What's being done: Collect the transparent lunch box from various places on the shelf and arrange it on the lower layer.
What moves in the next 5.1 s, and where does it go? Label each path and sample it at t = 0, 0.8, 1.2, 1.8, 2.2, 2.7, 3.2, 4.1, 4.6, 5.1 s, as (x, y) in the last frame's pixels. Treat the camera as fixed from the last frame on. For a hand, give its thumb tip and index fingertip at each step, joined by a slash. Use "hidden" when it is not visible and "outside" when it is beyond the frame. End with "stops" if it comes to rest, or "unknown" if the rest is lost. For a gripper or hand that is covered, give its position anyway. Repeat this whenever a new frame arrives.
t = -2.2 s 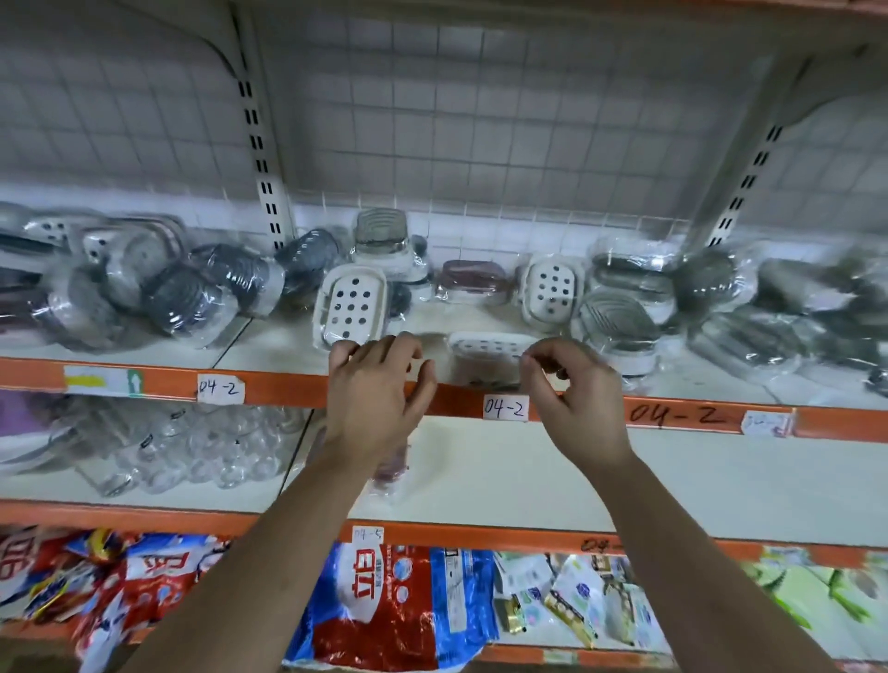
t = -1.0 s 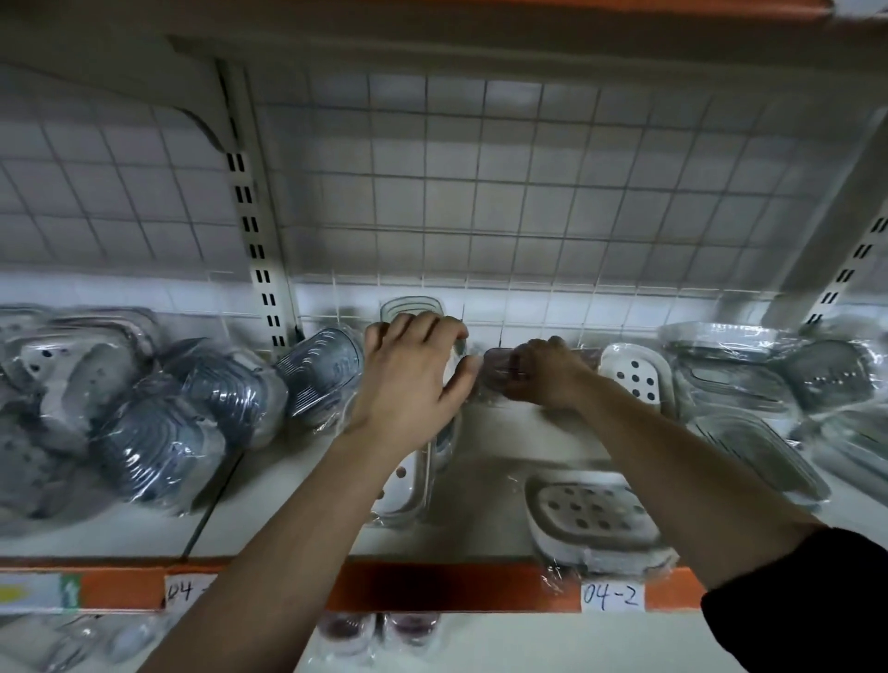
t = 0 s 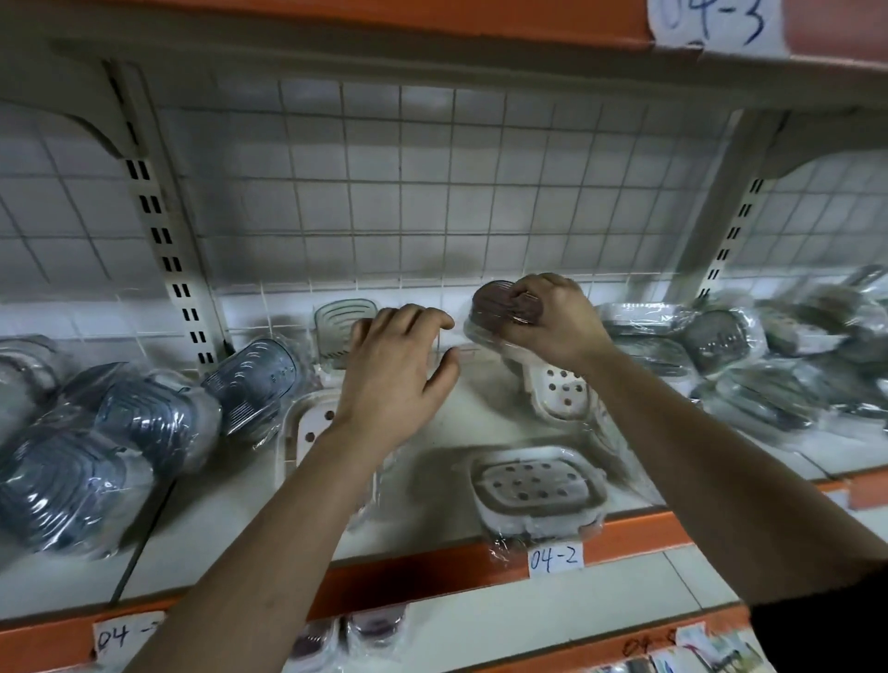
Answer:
purple-lidded lunch box: (506, 316) (671, 308) (679, 313) (654, 312) (635, 318) (647, 331) (685, 357) outside outside (572, 638)
transparent-lidded lunch box: (561, 390) (561, 390) (558, 375) (521, 366) (508, 401) (516, 402) (540, 374) outside outside (476, 607)
left hand: (453, 349)/(443, 332) (556, 341)/(541, 321) (545, 348)/(502, 336) (515, 353)/(496, 344) (536, 387)/(498, 374) (528, 426)/(504, 381) (553, 388)/(508, 332) outside outside (499, 623)/(468, 609)
right hand: (491, 332)/(509, 305) (661, 312)/(667, 291) (670, 317)/(674, 296) (644, 318)/(651, 291) (633, 325)/(629, 303) (643, 338)/(638, 313) (681, 370)/(678, 334) outside outside/(565, 655) (567, 644)/(574, 622)

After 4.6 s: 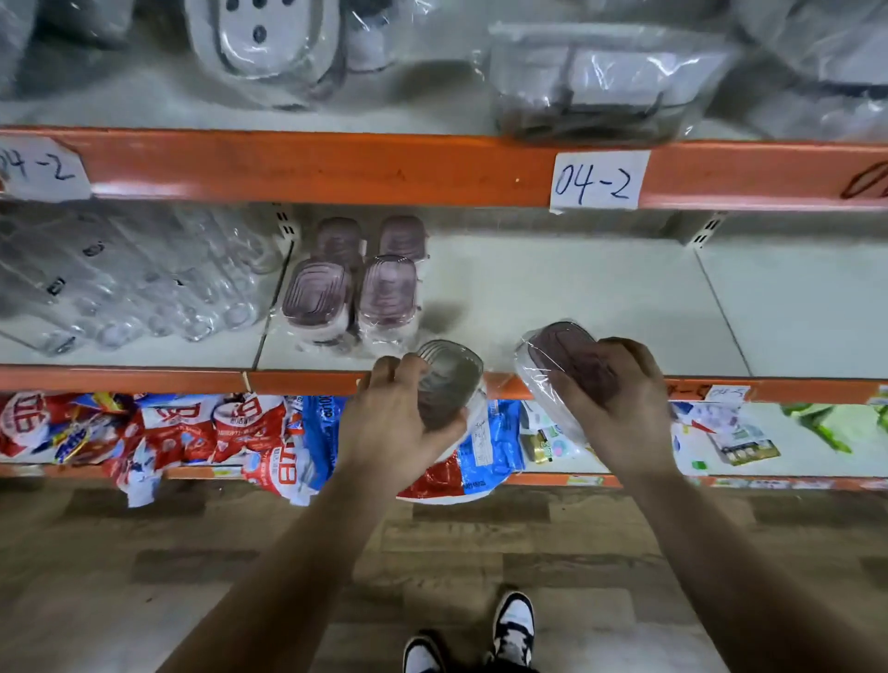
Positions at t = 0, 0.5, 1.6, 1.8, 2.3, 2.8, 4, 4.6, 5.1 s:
purple-lidded lunch box: (566, 372) (590, 358) (600, 356) (574, 348) (471, 258) (399, 217) (369, 229) hidden hidden
transparent-lidded lunch box: (447, 389) (495, 321) (533, 261) stops
left hand: (465, 412)/(425, 369) (512, 338)/(483, 327) (522, 312)/(507, 288) (485, 351)/(481, 340) (384, 369)/(380, 366) (391, 382)/(381, 371) (392, 388)/(389, 369) outside outside
right hand: (559, 372)/(576, 354) (582, 364)/(597, 353) (603, 383)/(596, 345) (578, 368)/(577, 339) (469, 265)/(482, 258) (383, 212)/(409, 219) (484, 328)/(483, 308) outside outside

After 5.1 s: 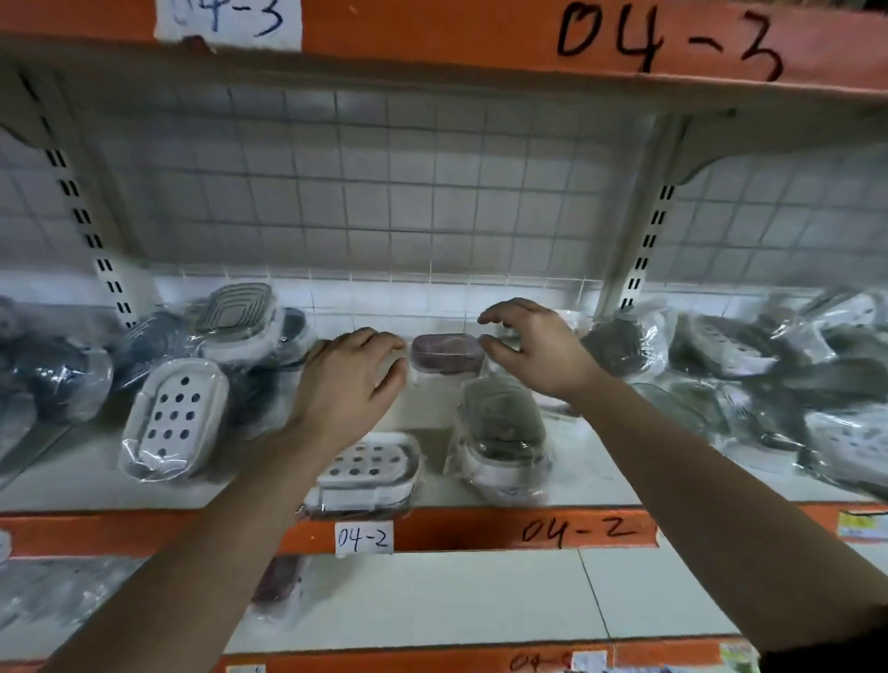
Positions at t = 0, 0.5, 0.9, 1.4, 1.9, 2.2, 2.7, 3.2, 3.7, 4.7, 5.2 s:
purple-lidded lunch box: (445, 357) (440, 354) (434, 358) (421, 341) (420, 333) (448, 308) (497, 313) (505, 323) (491, 339) outside (314, 672)
transparent-lidded lunch box: (365, 473) (365, 473) (365, 473) (365, 473) (376, 471) (380, 454) (353, 413) (367, 416) (374, 429) outside outside
left hand: (402, 360)/(397, 351) (400, 354)/(392, 349) (376, 357)/(367, 356) (372, 379)/(369, 374) (378, 533)/(392, 454) (374, 479)/(388, 432) (362, 388)/(359, 378) (373, 392)/(368, 372) (384, 468)/(366, 408) outside outside
right hand: (483, 339)/(481, 321) (430, 361)/(442, 359) (430, 358)/(443, 350) (423, 359)/(430, 324) (415, 352)/(426, 313) (439, 335)/(461, 285) (483, 340)/(513, 290) (492, 347)/(520, 297) (474, 369)/(504, 320) outside/(357, 649) outside/(334, 640)

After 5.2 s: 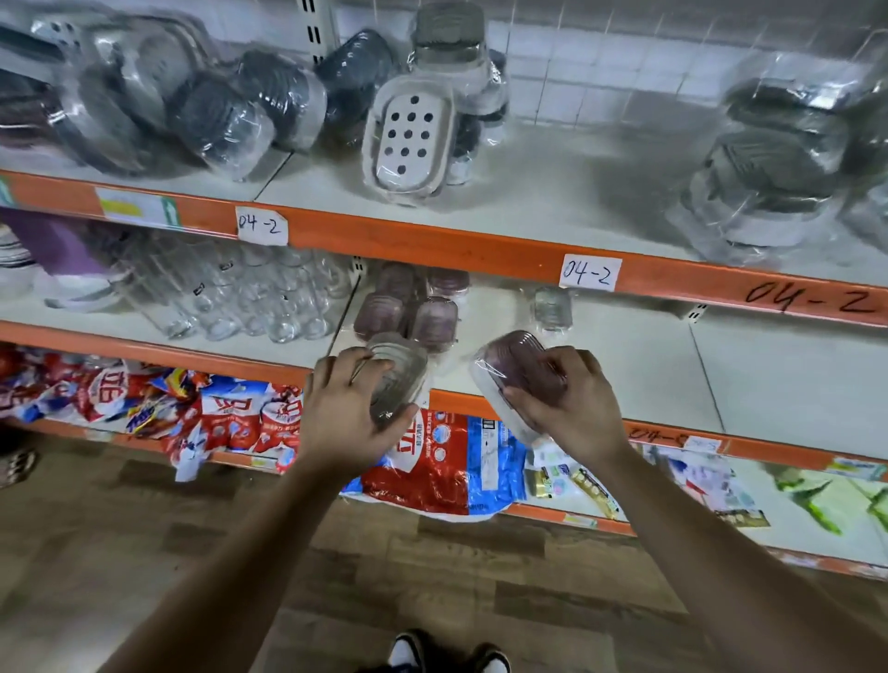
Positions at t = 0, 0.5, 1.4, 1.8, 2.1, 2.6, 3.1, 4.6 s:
purple-lidded lunch box: (518, 379) (425, 314) (392, 258) (387, 267) (388, 267) (393, 275) stops
transparent-lidded lunch box: (395, 377) (344, 339) (328, 335) (322, 342) (315, 348) (333, 363) (371, 395) (522, 306)
left hand: (410, 406)/(385, 371) (352, 359)/(338, 331) (334, 352)/(328, 330) (328, 359)/(321, 337) (323, 366)/(316, 343) (343, 385)/(337, 359) (378, 415)/(371, 388) (540, 331)/(520, 302)
right hand: (508, 396)/(537, 359) (411, 310)/(438, 298) (374, 252)/(406, 241) (368, 275)/(397, 261) (371, 274)/(400, 261) (410, 289)/(424, 286) (498, 339)/(509, 332) (568, 397)/(580, 394)

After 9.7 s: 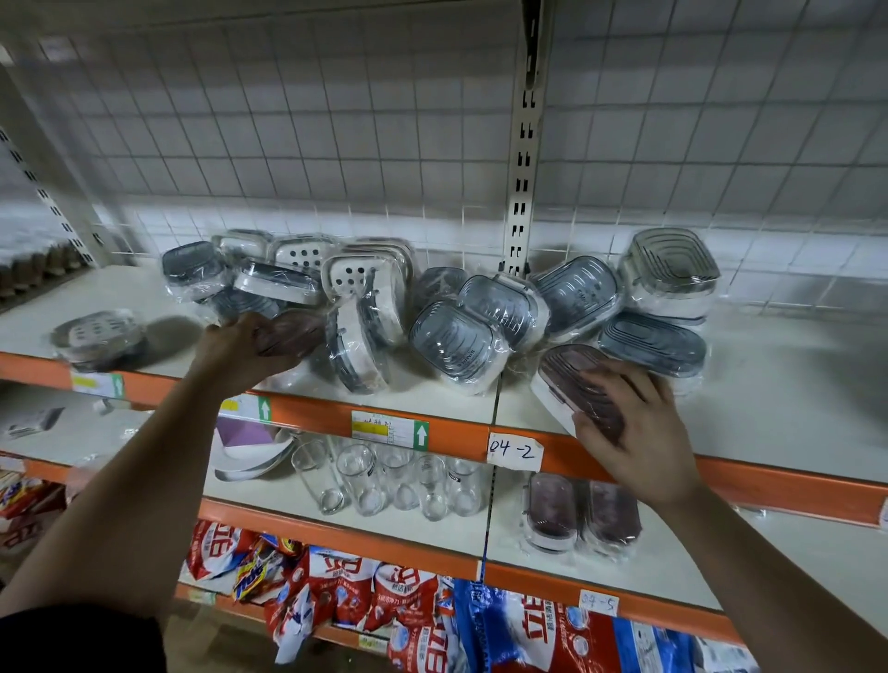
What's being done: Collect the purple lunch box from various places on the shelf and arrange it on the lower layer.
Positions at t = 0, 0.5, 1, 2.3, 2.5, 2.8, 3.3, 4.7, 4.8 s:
purple-lidded lunch box: (583, 390) (591, 400) (740, 491) (697, 624) (691, 619) (674, 588) (621, 493) (696, 553) (696, 553)
purple-lidded lunch box: (289, 340) (247, 328) (395, 462) (612, 528) (599, 519) (602, 528) (601, 537) stops
left hand: (308, 360)/(270, 339) (263, 344)/(225, 320) (402, 459)/(322, 405) (593, 515)/(550, 488) (590, 505)/(541, 485) (573, 517)/(546, 491) (532, 598)/(521, 614) (613, 515)/(596, 518) (608, 474)/(593, 474)
right hand: (577, 413)/(583, 379) (589, 421)/(596, 380) (755, 541)/(744, 468) (692, 649)/(695, 611) (687, 638)/(694, 609) (665, 610)/(678, 582) (601, 509)/(623, 492) (846, 496)/(808, 461) (805, 441)/(783, 410)

